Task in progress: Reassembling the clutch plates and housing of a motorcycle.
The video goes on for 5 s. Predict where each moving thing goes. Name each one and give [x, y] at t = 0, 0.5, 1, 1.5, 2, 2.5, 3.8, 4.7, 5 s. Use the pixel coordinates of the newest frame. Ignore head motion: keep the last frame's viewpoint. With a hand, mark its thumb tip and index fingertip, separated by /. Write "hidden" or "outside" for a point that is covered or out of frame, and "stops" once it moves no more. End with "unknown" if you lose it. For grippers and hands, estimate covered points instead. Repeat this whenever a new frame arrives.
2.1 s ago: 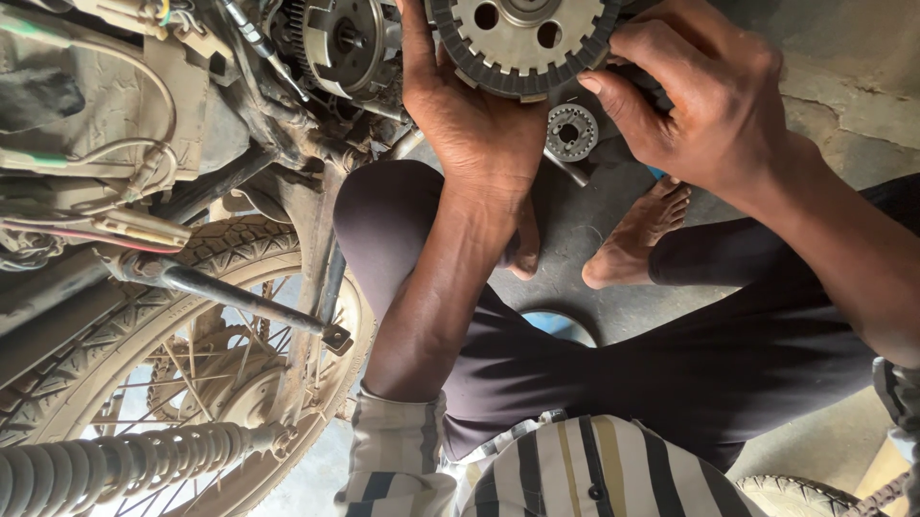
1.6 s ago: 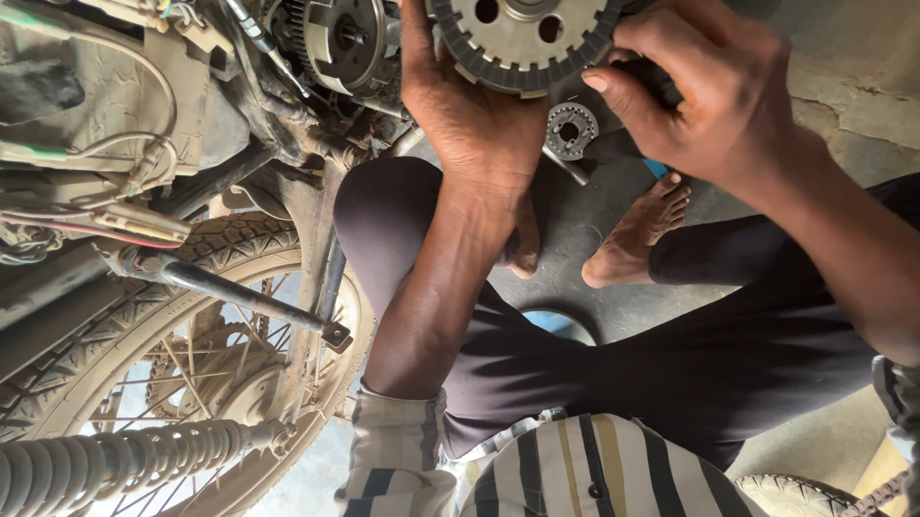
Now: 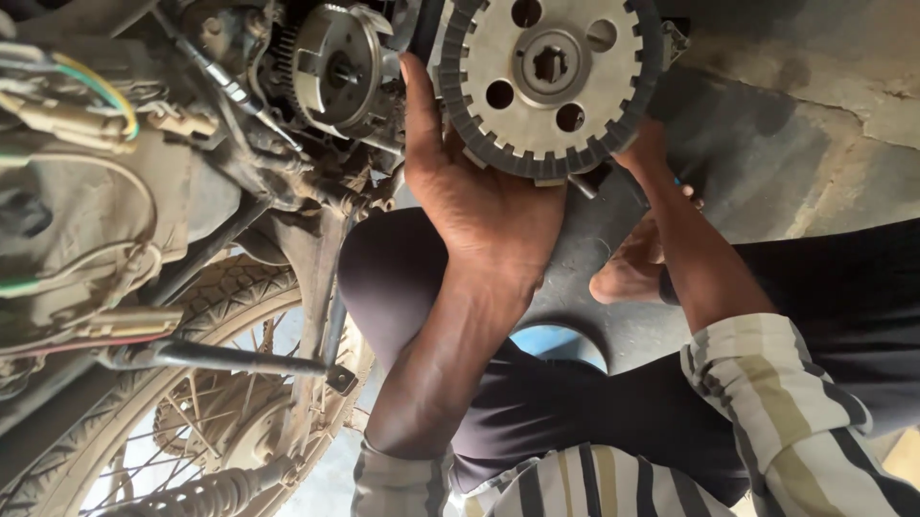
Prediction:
toothed clutch hub with stacked friction plates: [551, 66] [546, 79] [543, 80] [546, 88] [559, 77] [533, 85] [490, 101] [484, 102] [486, 90]
silver clutch pressure plate with four posts: hidden hidden hidden hidden hidden hidden [797, 72] [783, 84] [784, 86]
black cleaning cloth: hidden hidden hidden hidden [631, 124] hidden [816, 66] [803, 79] [804, 82]
left hand: [404, 76]/[489, 39] [404, 74]/[491, 38] [415, 74]/[505, 43] [424, 75]/[506, 47] [432, 73]/[520, 49] [469, 95]/[493, 61] [443, 95]/[456, 88] [446, 94]/[455, 80] [428, 86]/[446, 82]
right hand: [608, 140]/[621, 122] [631, 115]/[622, 112] [604, 133]/[615, 132] [597, 142]/[612, 141] [619, 102]/[619, 100] unknown

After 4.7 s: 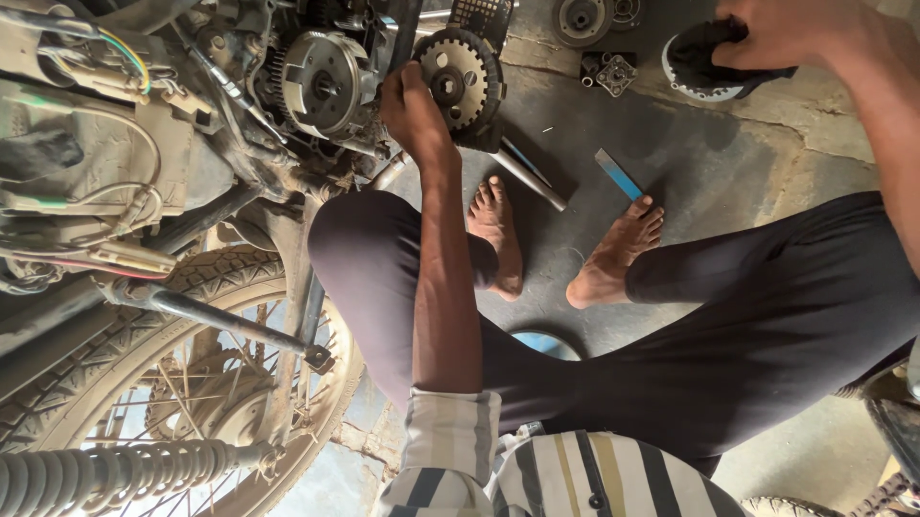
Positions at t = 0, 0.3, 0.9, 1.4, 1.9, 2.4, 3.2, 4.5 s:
silver clutch pressure plate with four posts: [706, 60] [708, 63] [680, 64] [646, 66] [683, 97] [644, 66] [655, 64] [683, 81]
black cleaning cloth: [722, 55] [724, 57] [725, 60] [727, 64] [727, 56] [708, 55] [684, 68] [702, 67]
left hand: [409, 68]/[418, 60] [395, 65]/[413, 65] [476, 33]/[438, 17] [579, 70]/[623, 51] [671, 71]/[686, 33] [602, 36]/[646, 10] [635, 39]/[654, 12] [658, 66]/[677, 41]

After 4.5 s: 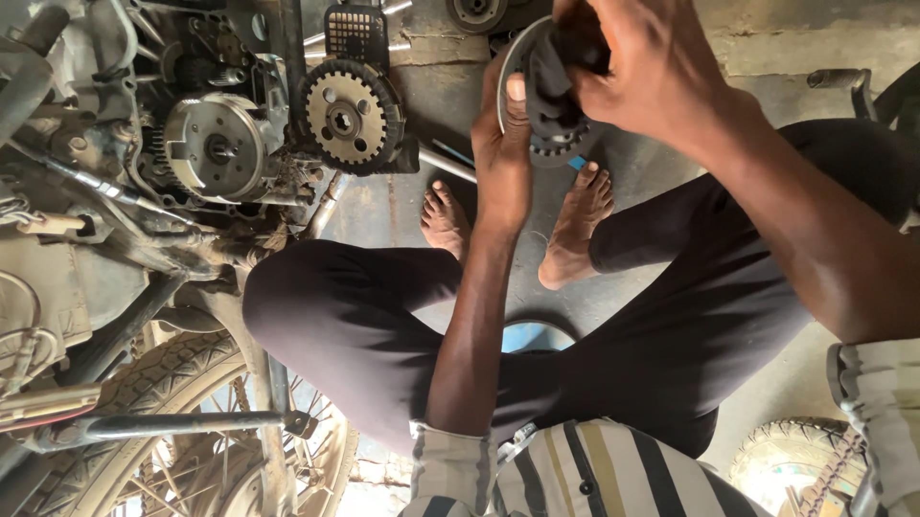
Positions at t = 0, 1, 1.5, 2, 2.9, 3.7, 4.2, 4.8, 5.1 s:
silver clutch pressure plate with four posts: [546, 93] [550, 112] [472, 84] [466, 86] [410, 83] [489, 71] [453, 67] stops
black cleaning cloth: [561, 75] [577, 93] [566, 91] [547, 116] [509, 166] [576, 85] [517, 104] [507, 128] [508, 149]
left hand: [511, 90]/[532, 52] [528, 98]/[535, 47] [412, 117]/[445, 48] [394, 108]/[442, 69] [338, 138]/[395, 77] [388, 108]/[447, 55] [363, 123]/[409, 63] [368, 124]/[426, 68] [368, 125]/[433, 73]
right hand: [562, 61]/[574, 29] [571, 68]/[568, 38] [553, 89]/[562, 71] unknown

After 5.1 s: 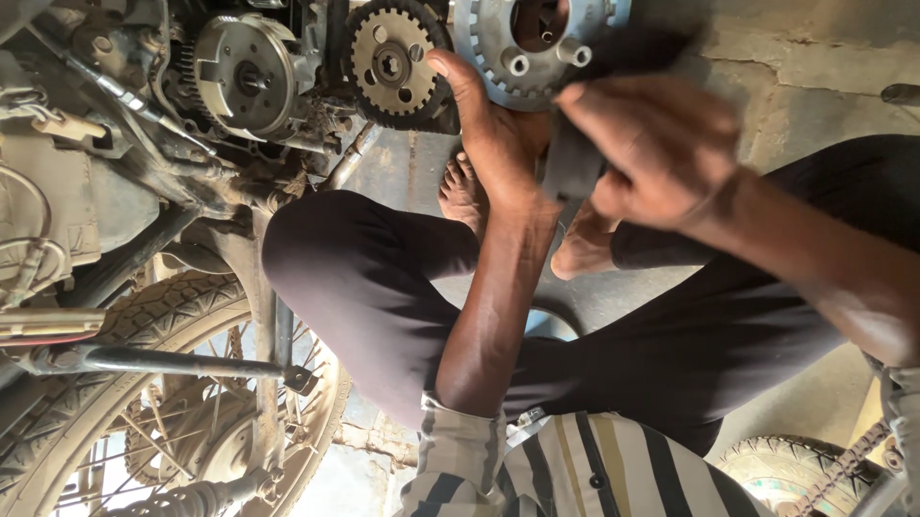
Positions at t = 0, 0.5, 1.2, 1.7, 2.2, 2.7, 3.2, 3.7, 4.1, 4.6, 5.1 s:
silver clutch pressure plate with four posts: [540, 22] [539, 19] [559, 19] [535, 20] [524, 21] [536, 29] [553, 28] [569, 27] [564, 16] [587, 61] [544, 51]
black cleaning cloth: [592, 115] [567, 127] [572, 128] [548, 128] [544, 122] [668, 71] [573, 82] [558, 94] [564, 85] [676, 36] [623, 38]
left hand: [434, 72]/[514, 23] [451, 76]/[538, 64] [468, 70]/[556, 90] [452, 78]/[535, 76] [434, 67]/[528, 44] [446, 50]/[509, 27] [521, 39]/[560, 39] [520, 37]/[568, 28] [505, 24]/[560, 20] [519, 29]/[560, 28] [452, 31]/[509, 27]
right hand: [579, 165]/[580, 93] [539, 147]/[573, 101] [571, 156]/[616, 107] [558, 157]/[545, 101] [555, 151]/[548, 88] [565, 106]/[583, 70] [587, 91]/[600, 22] [595, 80]/[582, 61] [606, 72]/[602, 58] [780, 25]/[771, 46] unknown

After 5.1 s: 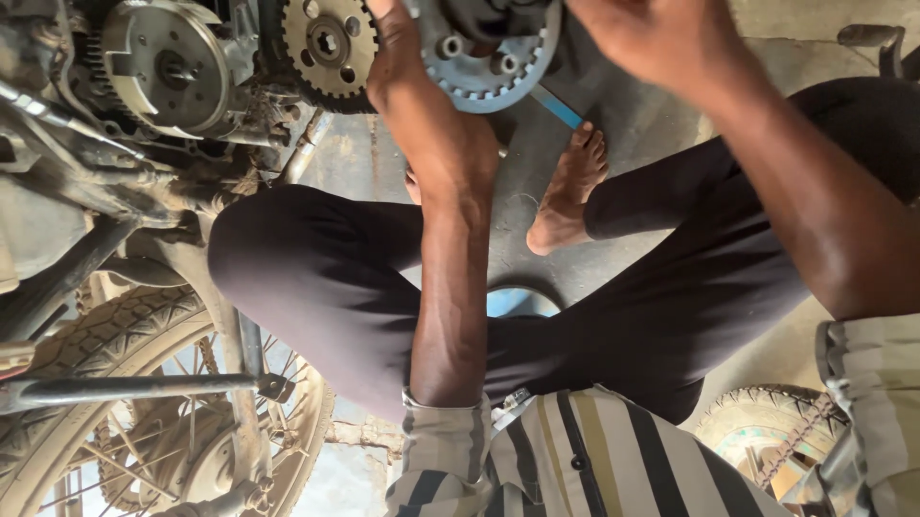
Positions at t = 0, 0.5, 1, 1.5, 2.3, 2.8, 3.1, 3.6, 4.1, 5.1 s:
silver clutch pressure plate with four posts: [482, 29] [417, 24] [518, 12] [551, 26] [451, 30] [539, 24] [512, 26] outside [545, 24] hidden
black cleaning cloth: [570, 8] [466, 18] outside [607, 28] [556, 63] [656, 49] [620, 43] [511, 87] [542, 29] [543, 113]
left hand: [380, 15]/[442, 5] [312, 55]/[371, 4] [399, 34]/outside [455, 17]/[521, 32] [346, 75]/[373, 3] [388, 22]/outside [418, 12]/outside [345, 53]/outside [451, 24]/outside [540, 56]/[532, 32]

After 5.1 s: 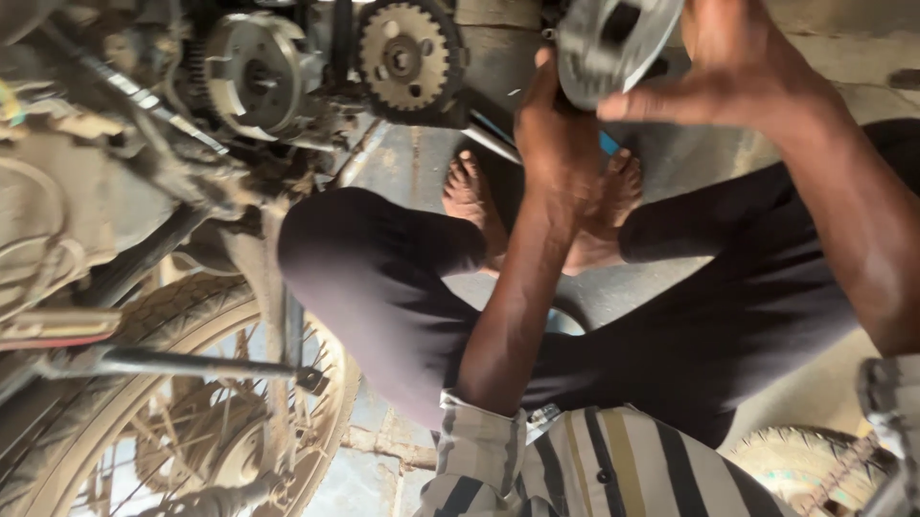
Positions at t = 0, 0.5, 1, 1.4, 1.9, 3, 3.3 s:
toothed clutch hub with stacked friction plates: [402, 57] [402, 57] [402, 57] [402, 57] [408, 56] [549, 39] [537, 60]
silver clutch pressure plate with four posts: hidden hidden outside outside outside [604, 41] [597, 40]
black cleaning cloth: [588, 132] [584, 152] [602, 153] stops
left hand: [596, 77]/[589, 54] [563, 114]/[569, 128] [576, 51]/[570, 39] [343, 75]/[341, 85] [376, 60]/[353, 73] [509, 38]/[495, 24] [535, 52]/[517, 32]

